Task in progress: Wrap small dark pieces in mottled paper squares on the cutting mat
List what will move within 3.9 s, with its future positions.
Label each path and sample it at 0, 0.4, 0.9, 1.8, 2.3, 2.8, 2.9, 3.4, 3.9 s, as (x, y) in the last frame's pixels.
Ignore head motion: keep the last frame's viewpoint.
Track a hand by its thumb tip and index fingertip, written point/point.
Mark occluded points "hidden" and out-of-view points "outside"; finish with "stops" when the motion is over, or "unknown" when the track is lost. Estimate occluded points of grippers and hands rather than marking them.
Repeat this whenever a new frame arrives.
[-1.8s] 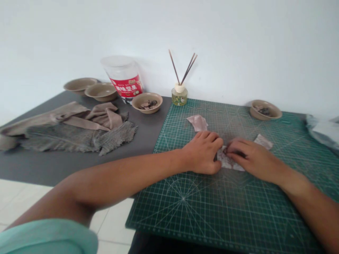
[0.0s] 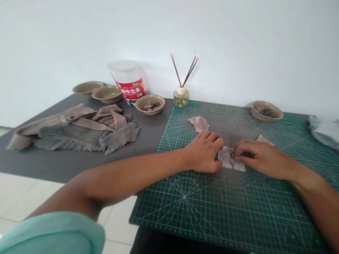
small flat dark piece: (233, 155) (232, 159) (224, 155) (230, 149) (232, 152) (225, 157) (225, 149) (231, 151) (232, 161)

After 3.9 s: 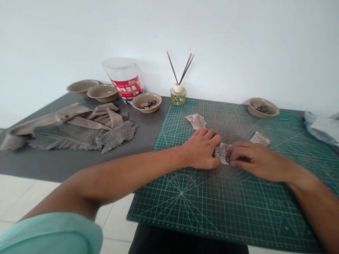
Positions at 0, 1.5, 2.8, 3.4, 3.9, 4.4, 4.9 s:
small flat dark piece: (228, 157) (229, 139) (230, 145) (232, 148) (237, 151) (247, 146) (246, 151)
left hand: (219, 159)/(217, 146) (220, 156)/(220, 142) (230, 151)/(236, 143) (236, 158)/(242, 150) (241, 154)/(238, 155) (230, 143)/(236, 140) (238, 157)/(236, 146)
right hand: (229, 157)/(229, 161) (230, 141)/(229, 143) (236, 143)/(230, 143) (237, 151)/(236, 151) (234, 157)/(237, 160) (252, 147)/(252, 152) (253, 150)/(253, 155)

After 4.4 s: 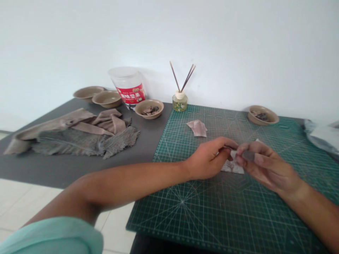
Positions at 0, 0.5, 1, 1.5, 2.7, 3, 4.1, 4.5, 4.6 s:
small flat dark piece: (248, 155) (248, 161) (250, 163) (244, 151) (225, 158) (225, 164) (230, 155) (229, 156) (230, 163)
mottled paper square: (232, 164) (232, 164) (232, 164) (232, 164) (225, 163) (222, 161) (229, 163) (229, 163) (226, 162)
left hand: (232, 152)/(238, 148) (240, 166)/(237, 155) (244, 165)/(239, 156) (232, 153)/(232, 153) (221, 166)/(219, 156) stops
right hand: (254, 157)/(254, 161) (255, 160)/(254, 164) (258, 164)/(256, 166) (248, 151)/(247, 149) (230, 162)/(226, 163) (230, 166)/(226, 170) (232, 159)/(231, 163) (231, 162)/(231, 165) (232, 165)/(231, 170)

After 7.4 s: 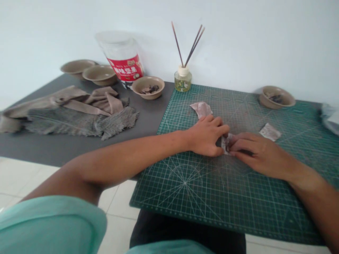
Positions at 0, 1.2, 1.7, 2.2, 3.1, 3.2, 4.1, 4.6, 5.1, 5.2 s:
small flat dark piece: (228, 147) (227, 147) (226, 142) (233, 139) (238, 140) (235, 152) (226, 143) (233, 137) (236, 138) (233, 147)
mottled paper square: (226, 145) (224, 144) (225, 147) (231, 146) (234, 146) (230, 146) (225, 147) (231, 145) (233, 146) (228, 145)
right hand: (232, 150)/(229, 154) (234, 149)/(232, 154) (234, 148)/(232, 151) (238, 145)/(235, 148) (240, 146)/(237, 151) (240, 151)/(237, 156) (233, 145)/(230, 149) (236, 141)/(235, 144) (235, 142)/(235, 146) (234, 149)/(234, 153)

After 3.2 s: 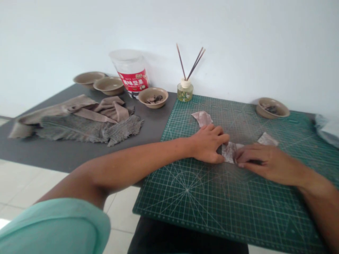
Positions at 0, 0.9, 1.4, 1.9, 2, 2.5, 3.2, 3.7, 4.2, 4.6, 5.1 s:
small flat dark piece: (236, 159) (228, 150) (234, 145) (237, 146) (234, 155) (227, 151) (236, 154) (239, 140) (238, 133) (232, 131) (237, 131)
left hand: (223, 159)/(225, 144) (223, 159)/(224, 144) (223, 159)/(224, 143) (223, 159)/(224, 143) (223, 159)/(224, 143) (223, 159)/(224, 143) (224, 158)/(224, 143) (242, 151)/(242, 139) (236, 141)/(242, 125) (225, 135)/(239, 121) (236, 139)/(246, 122)
right hand: (241, 159)/(238, 164) (234, 153)/(232, 156) (237, 149)/(236, 152) (236, 150)/(236, 154) (235, 156)/(235, 161) (235, 154)/(233, 158) (239, 156)/(239, 159) (244, 143)/(243, 144) (241, 132)/(237, 131) (236, 130)/(232, 126) unknown

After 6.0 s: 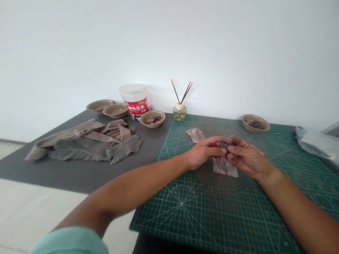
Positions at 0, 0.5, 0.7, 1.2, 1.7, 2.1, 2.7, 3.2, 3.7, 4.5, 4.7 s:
left hand: (229, 155)/(232, 143) (229, 152)/(232, 143) (228, 152)/(231, 145) (228, 146)/(230, 150) (225, 148)/(233, 147) (226, 152)/(231, 140) (226, 149)/(229, 144) (229, 151)/(225, 147) (230, 151)/(230, 141) (228, 152)/(230, 143) (227, 153)/(228, 145)

